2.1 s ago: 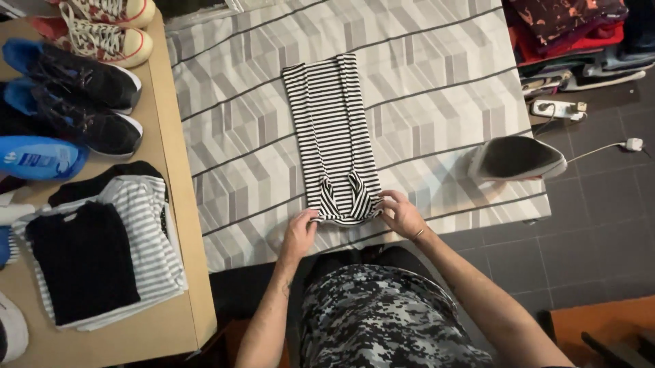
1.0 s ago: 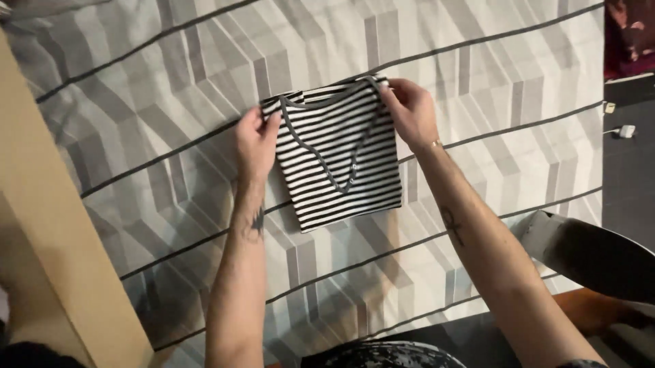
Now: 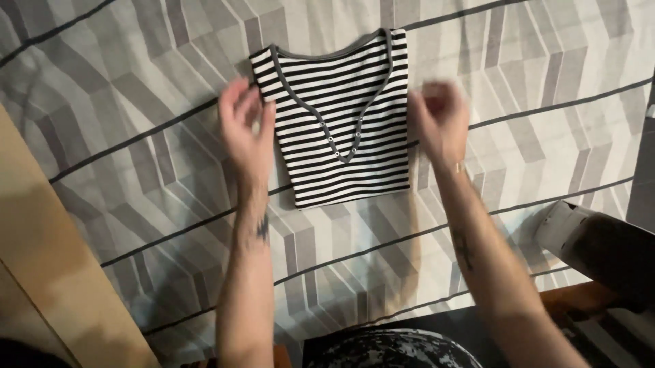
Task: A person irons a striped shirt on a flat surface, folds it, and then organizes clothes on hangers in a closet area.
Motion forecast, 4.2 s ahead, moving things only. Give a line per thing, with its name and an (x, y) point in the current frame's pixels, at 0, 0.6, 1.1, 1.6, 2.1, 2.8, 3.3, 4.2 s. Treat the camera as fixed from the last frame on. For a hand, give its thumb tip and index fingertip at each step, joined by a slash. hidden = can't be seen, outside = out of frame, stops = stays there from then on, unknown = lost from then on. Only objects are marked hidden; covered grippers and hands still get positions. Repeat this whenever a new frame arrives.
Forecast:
black and white striped V-neck shirt: (337, 125) (346, 129) (345, 136) (359, 161) (413, 302) (391, 215) (389, 221) (382, 216)
left hand: (274, 103)/(238, 83) (312, 212)/(306, 208) (311, 202)/(294, 204) (308, 214)/(308, 198) (340, 308)/(342, 277) (359, 282)/(363, 273) (358, 297)/(362, 285) (398, 313)/(407, 287)
right hand: (406, 89)/(419, 87) (401, 194)/(405, 186) (406, 187)/(419, 184) (431, 195)/(426, 177) (577, 324)/(563, 293) (445, 275)/(442, 268) (442, 286)/(439, 278) (619, 282)/outside

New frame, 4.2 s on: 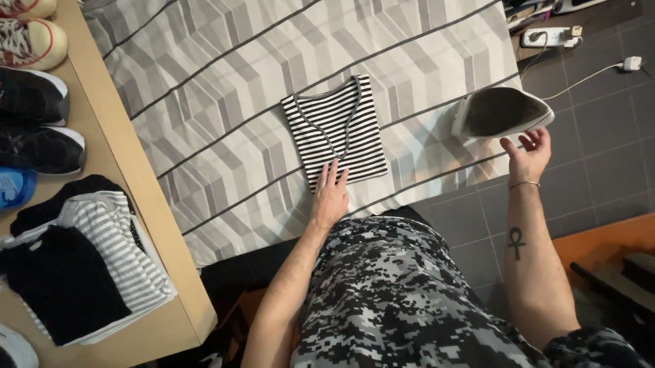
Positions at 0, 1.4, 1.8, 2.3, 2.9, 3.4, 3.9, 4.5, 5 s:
orange and white steam iron: (501, 114) (369, 147) (369, 120) (367, 162) (370, 162) (371, 146) (368, 182) (365, 190) (313, 181)
left hand: (345, 193)/(347, 169) (341, 206)/(343, 183) (340, 204)/(343, 183) (329, 204)/(328, 180) (329, 206)/(328, 180) (329, 208)/(327, 182) (327, 205)/(326, 184) (306, 202)/(299, 183) (280, 204)/(276, 194)
right hand: (503, 139)/(531, 127) (368, 147)/(383, 136) (365, 113)/(381, 107) (361, 167)/(375, 151) (363, 164)/(377, 148) (366, 147)/(381, 132) (363, 186)/(372, 160) (358, 197)/(366, 171) (307, 185)/(318, 161)

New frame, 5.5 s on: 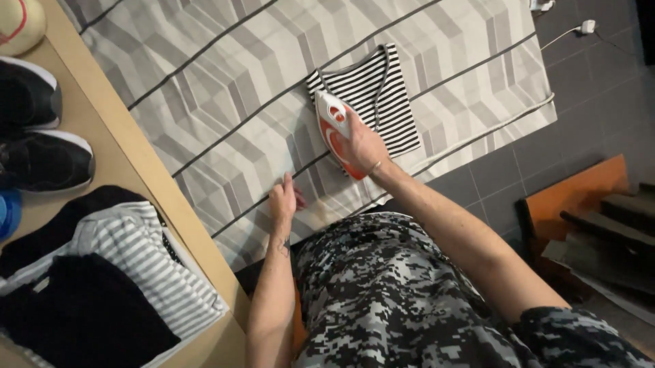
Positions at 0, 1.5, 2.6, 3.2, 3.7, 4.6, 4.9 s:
orange and white steam iron: (341, 134) (355, 157) (353, 140) (416, 178) (418, 142) (426, 102) (464, 113)
left hand: (290, 174)/(303, 194) (293, 179)/(306, 194) (325, 193)/(333, 192) (326, 162)/(334, 161) (366, 187)/(368, 164) (369, 193)/(366, 168) (369, 194)/(368, 168)
right hand: (336, 137)/(345, 113) (343, 160)/(354, 135) (350, 145)/(354, 115) (415, 189)/(402, 161) (413, 146)/(423, 120) (411, 102)/(421, 73) (459, 116)/(466, 100)

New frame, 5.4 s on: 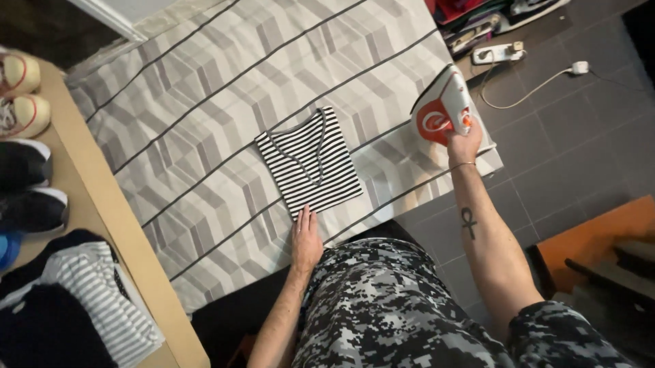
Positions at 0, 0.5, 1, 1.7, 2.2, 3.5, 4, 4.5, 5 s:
black and white striped V-neck shirt: (310, 164) (310, 164) (310, 164) (310, 164) (310, 165) outside outside (26, 357) (56, 346)
orange and white steam iron: (442, 108) (438, 117) (446, 123) (446, 130) stops
left hand: (315, 236)/(314, 212) (316, 237)/(313, 215) (300, 228)/(293, 213) (301, 211)/(296, 219) (301, 207)/(298, 205) outside outside outside outside
right hand: (445, 130)/(455, 117) (437, 131)/(448, 118) (440, 144)/(455, 132) (354, 190)/(362, 193) (354, 191)/(348, 184) outside outside outside (124, 367)/(118, 354)

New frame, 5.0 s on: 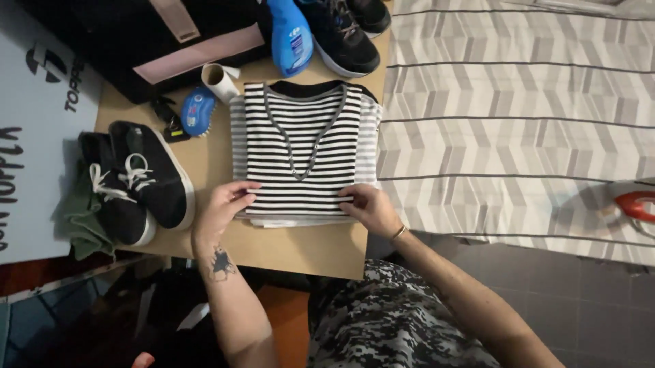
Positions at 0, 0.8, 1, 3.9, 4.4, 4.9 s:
left hand: (260, 199)/(261, 184) (244, 206)/(236, 200) (251, 202)/(245, 196) outside outside outside
right hand: (341, 206)/(341, 193) (398, 238)/(396, 231) (428, 241)/(428, 237) (442, 343)/(436, 340) unknown

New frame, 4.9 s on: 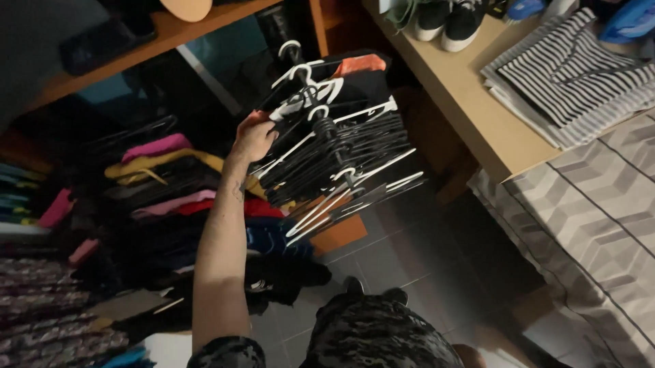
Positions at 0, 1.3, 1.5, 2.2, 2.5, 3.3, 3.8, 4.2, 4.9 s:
black garment on a black hanger: (299, 123) (355, 277) (393, 291) (501, 323) (513, 351) (519, 359) (501, 357) (486, 346) (466, 336)
left hand: (276, 131)/(272, 132) (336, 277)/(335, 270) (371, 281)/(371, 274) (479, 283)/(474, 279) (524, 320)/(517, 310) (486, 305)/(486, 302) (484, 323)/(485, 318) (497, 349)/(495, 326) (437, 280)/(445, 280)
right hand: (448, 354)/(446, 345) (427, 316)/(428, 309) (416, 302)/(422, 276) (533, 335)/(525, 340) (557, 359)/(554, 346) outside outside outside outside

